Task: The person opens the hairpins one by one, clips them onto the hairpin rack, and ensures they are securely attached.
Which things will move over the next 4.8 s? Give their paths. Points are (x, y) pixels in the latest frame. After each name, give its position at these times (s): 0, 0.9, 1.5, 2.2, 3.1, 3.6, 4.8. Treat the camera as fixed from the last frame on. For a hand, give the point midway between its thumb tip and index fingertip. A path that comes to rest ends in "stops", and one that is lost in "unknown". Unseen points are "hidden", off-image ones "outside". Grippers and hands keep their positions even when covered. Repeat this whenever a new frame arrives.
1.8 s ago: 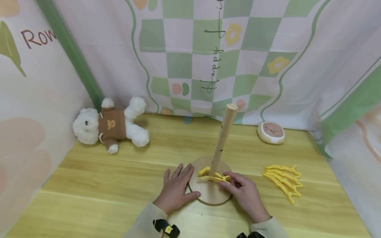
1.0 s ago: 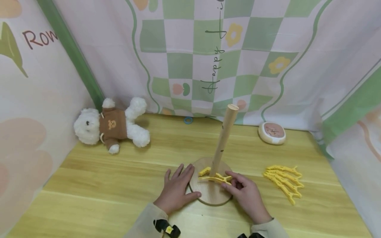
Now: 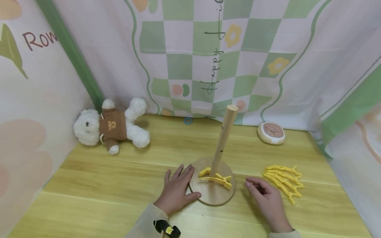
yellow branch-shaped hairpin: (282, 186) (264, 183) (261, 184) (262, 184) (258, 180) (248, 179) (232, 176)
right hand: (254, 181) (279, 186) (281, 187) (280, 192) (278, 186) (269, 189) (249, 186)

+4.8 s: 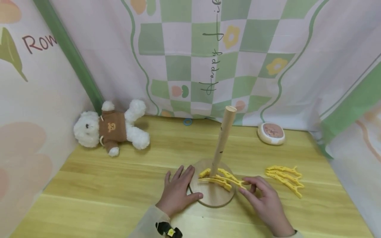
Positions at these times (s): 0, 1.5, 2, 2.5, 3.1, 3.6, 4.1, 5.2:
yellow branch-shaped hairpin: (232, 177) (224, 176) (222, 176) (221, 176) (219, 177) stops
right hand: (249, 186) (243, 184) (241, 183) (240, 183) (239, 182) (237, 183) (234, 183) (235, 180)

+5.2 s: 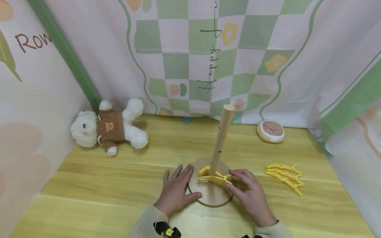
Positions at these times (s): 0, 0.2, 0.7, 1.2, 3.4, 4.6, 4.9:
yellow branch-shaped hairpin: (285, 180) (285, 180) (285, 180) (285, 180) (280, 182) (272, 177) (260, 178)
right hand: (234, 179) (235, 180) (236, 180) (240, 182) (299, 188) (291, 185) (280, 186)

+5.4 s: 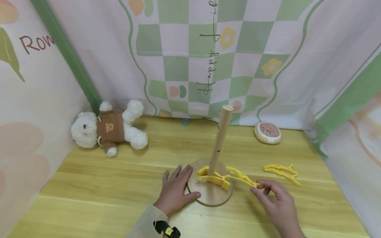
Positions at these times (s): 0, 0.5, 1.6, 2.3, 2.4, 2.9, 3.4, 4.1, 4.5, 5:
yellow branch-shaped hairpin: (242, 177) (232, 174) (222, 174) (221, 174) (221, 174) (220, 174) (220, 175) (217, 175) stops
right hand: (261, 186) (252, 184) (243, 182) (239, 181) (239, 182) (239, 181) (239, 180) stops

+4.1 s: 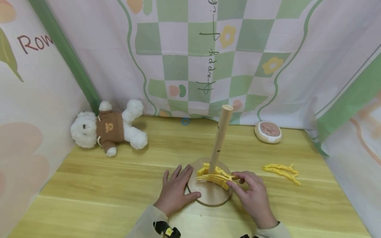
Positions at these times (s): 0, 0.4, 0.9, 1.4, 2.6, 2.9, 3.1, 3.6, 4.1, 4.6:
right hand: (237, 179) (237, 179) (236, 179) (235, 179) (231, 177) (232, 177) (233, 177) (245, 180) (263, 179) (289, 177)

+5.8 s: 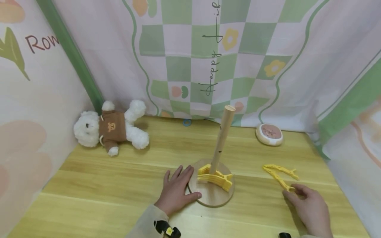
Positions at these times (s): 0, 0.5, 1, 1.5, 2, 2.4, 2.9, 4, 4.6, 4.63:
yellow branch-shaped hairpin: (278, 178) (275, 172) (260, 174) (247, 174) (238, 175) (233, 174) (231, 173) (225, 172) stops
right hand: (297, 186) (293, 181) (278, 183) (266, 185) (259, 186) (253, 186) (250, 185) (243, 183) stops

